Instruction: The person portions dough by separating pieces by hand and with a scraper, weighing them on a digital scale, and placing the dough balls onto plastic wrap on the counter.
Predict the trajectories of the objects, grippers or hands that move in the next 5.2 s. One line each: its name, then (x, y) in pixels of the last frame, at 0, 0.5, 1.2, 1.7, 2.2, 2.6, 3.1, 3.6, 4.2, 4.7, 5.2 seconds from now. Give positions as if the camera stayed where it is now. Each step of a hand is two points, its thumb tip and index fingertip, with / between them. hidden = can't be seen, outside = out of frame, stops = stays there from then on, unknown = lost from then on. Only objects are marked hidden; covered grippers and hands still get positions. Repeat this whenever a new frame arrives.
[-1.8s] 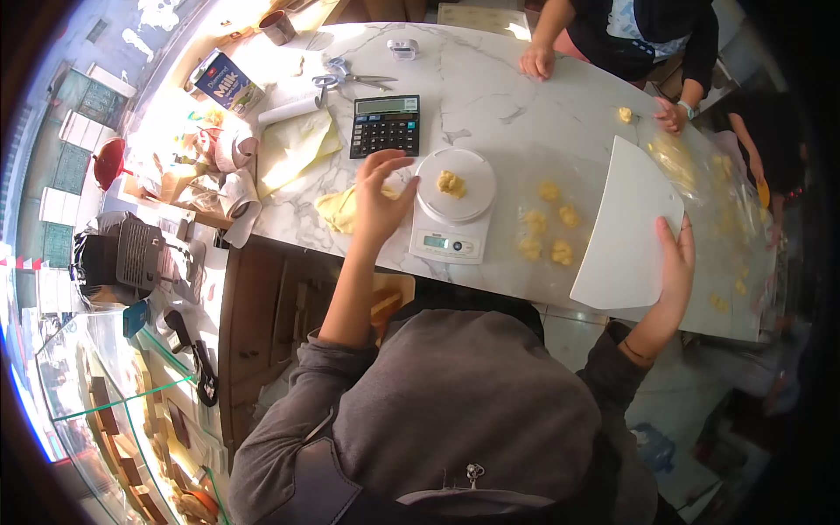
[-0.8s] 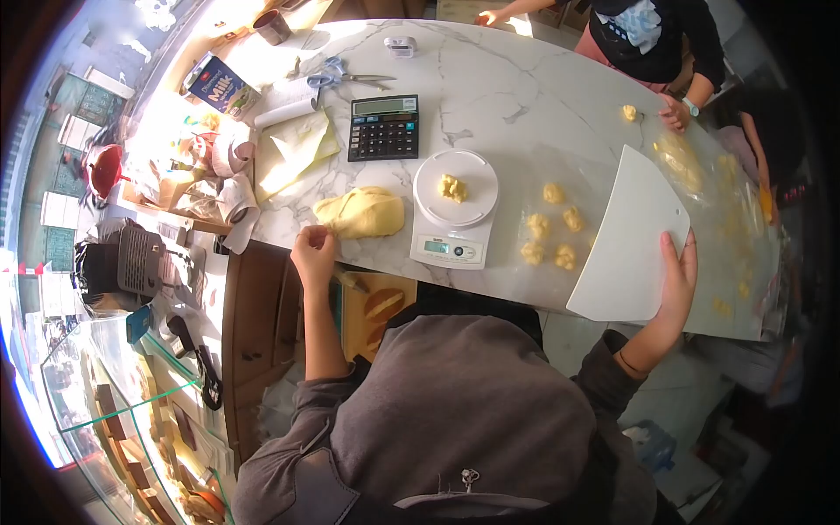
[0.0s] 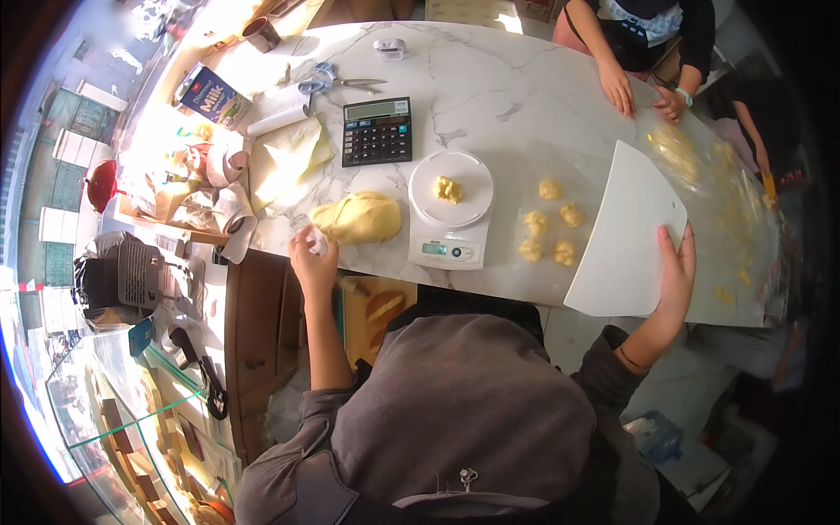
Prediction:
white plastic dough scraper: (626, 236) (671, 300) (679, 348) (670, 341) (640, 350) (642, 320) (668, 313) (651, 333) (654, 273) (343, 222) (316, 233)
small yellow dough ball: (448, 190) (447, 191) (603, 334) (602, 328) (601, 322) (601, 325) (609, 281) (602, 280) (602, 280) hidden hidden
clear plastic wrap sheet: (558, 223) (558, 223) (558, 223) (558, 223) (558, 223) (558, 223) (628, 255) (518, 241) stops
left hand: (326, 237)/(316, 231) (452, 197)/(446, 183) (615, 319)/(615, 316) (600, 331)/(613, 300) (604, 325)/(621, 294) (609, 330)/(621, 317) (614, 301)/(621, 291) (579, 316)/(582, 313) (540, 313)/(537, 290) (309, 255)/(285, 219) (320, 247)/(303, 223)
right hand: (664, 228)/(671, 208) (703, 303)/(712, 290) (697, 347)/(694, 339) (687, 325)/(682, 310) (657, 337)/(632, 310) (643, 313)/(628, 289) (664, 307)/(647, 291) (654, 323)/(632, 305) (682, 260)/(667, 240) (337, 202)/(338, 154) (302, 216)/(301, 171)

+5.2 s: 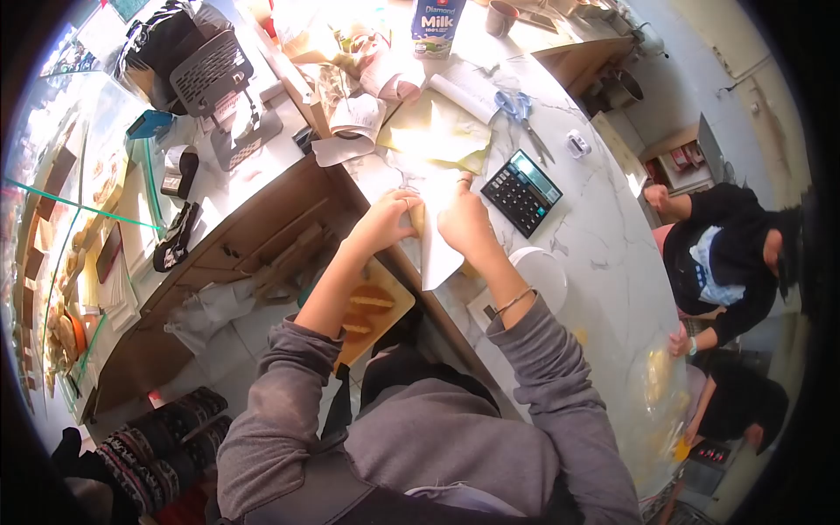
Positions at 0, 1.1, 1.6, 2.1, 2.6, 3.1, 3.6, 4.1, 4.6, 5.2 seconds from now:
white plastic dough scraper: (440, 230) (629, 326) (621, 365) (623, 368) (620, 363) (618, 367) (493, 274) (439, 254) (442, 223) (644, 340)
small yellow dough ball: (416, 217) (546, 290) stops
left hand: (415, 233)/(422, 202) (541, 293)/(554, 283) (436, 233)/(438, 205) (435, 230)/(438, 207) (429, 237)/(429, 223) (465, 235)/(469, 224) (429, 244)/(428, 217) (420, 244)/(422, 221) (417, 238)/(415, 231) (542, 293)/(546, 289)
right hand: (447, 208)/(474, 174) (654, 329)/(666, 318) (643, 375)/(656, 365) (645, 379)/(658, 371) (643, 374)/(656, 366) (640, 378)/(653, 370) (507, 265)/(537, 229) (447, 238)/(469, 202) (460, 192)/(486, 164) (668, 349)/(686, 334)

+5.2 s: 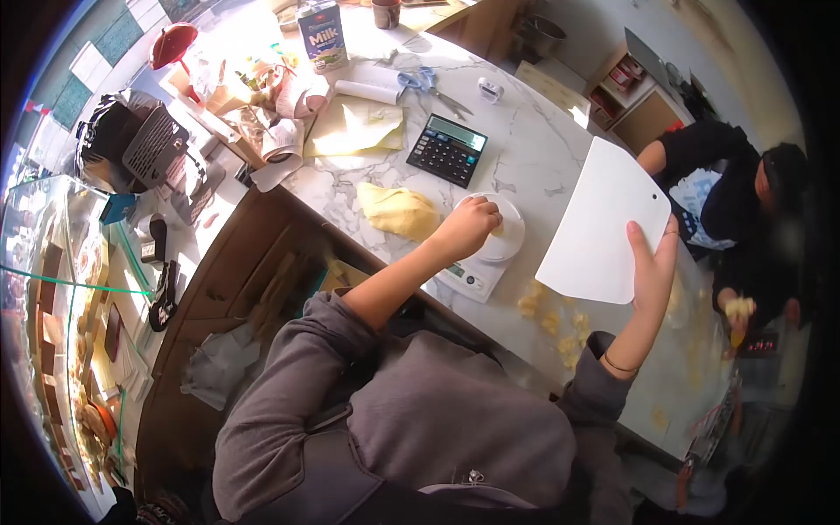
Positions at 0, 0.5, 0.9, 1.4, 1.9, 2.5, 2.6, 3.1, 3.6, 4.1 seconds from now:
white plastic dough scraper: (605, 226) (531, 232) (383, 230) (332, 195) (393, 244) (591, 318) (589, 323) (607, 335) (633, 346) (635, 333)
left hand: (491, 229)/(493, 224) (356, 221)/(354, 198) (360, 230)/(357, 210) (364, 216)/(360, 212) (363, 218)/(359, 208) (494, 226)/(501, 218) (494, 227)/(502, 216) (425, 202)/(432, 184) (441, 214)/(448, 198) (419, 230)/(425, 216)
right hand: (634, 222)/(651, 202) (553, 222)/(574, 193) (394, 221)/(393, 189) (350, 202)/(357, 180) (405, 247)/(420, 211) (618, 322)/(638, 311) (616, 328)/(634, 317) (634, 348)/(650, 340) (664, 356)/(674, 347) (664, 342)/(673, 330)

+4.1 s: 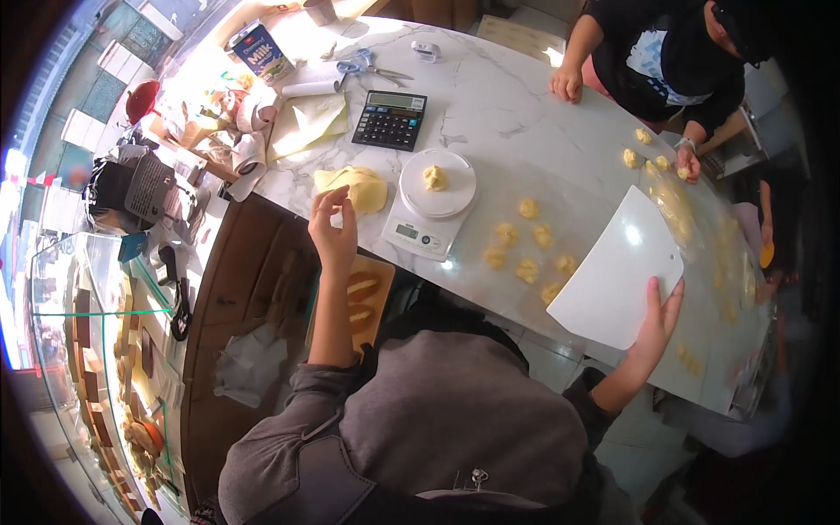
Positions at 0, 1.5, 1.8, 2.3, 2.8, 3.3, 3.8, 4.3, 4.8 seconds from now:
white plastic dough scraper: (619, 272) (582, 234) (531, 204) (472, 168) (467, 166) (540, 175) (619, 241) (656, 272) (655, 327)
left hand: (346, 201)/(347, 187) (417, 160)/(437, 151) (428, 173)/(435, 170) (428, 169)/(432, 163) (419, 160)/(420, 158) (338, 184)/(338, 180) (316, 175)/(307, 170) (357, 158)/(357, 158) (428, 182)/(432, 161)
right hand: (657, 279)/(671, 263) (619, 234)/(635, 217) (566, 196)/(583, 180) (496, 157)/(521, 150) (489, 162)/(516, 165) (567, 173)/(585, 187) (642, 244)/(639, 248) (669, 288)/(663, 286) (665, 347)/(661, 337)

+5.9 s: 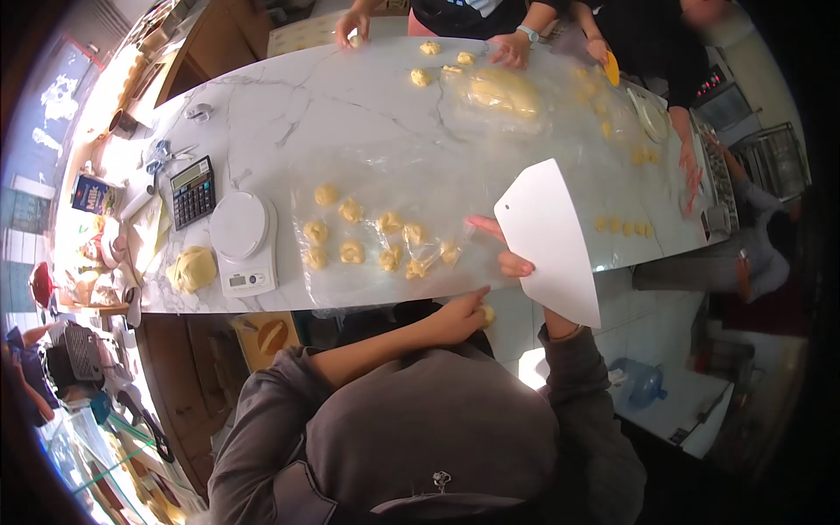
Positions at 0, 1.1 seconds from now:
white plastic dough scraper: (551, 241) (553, 270)
small yellow dough ball: (486, 315) (436, 263)
clear plastic wrap sheet: (387, 236) (360, 239)
left hand: (481, 312)/(489, 293) (386, 307)/(381, 292)
right hand: (542, 213)/(506, 210) (550, 251)/(514, 253)

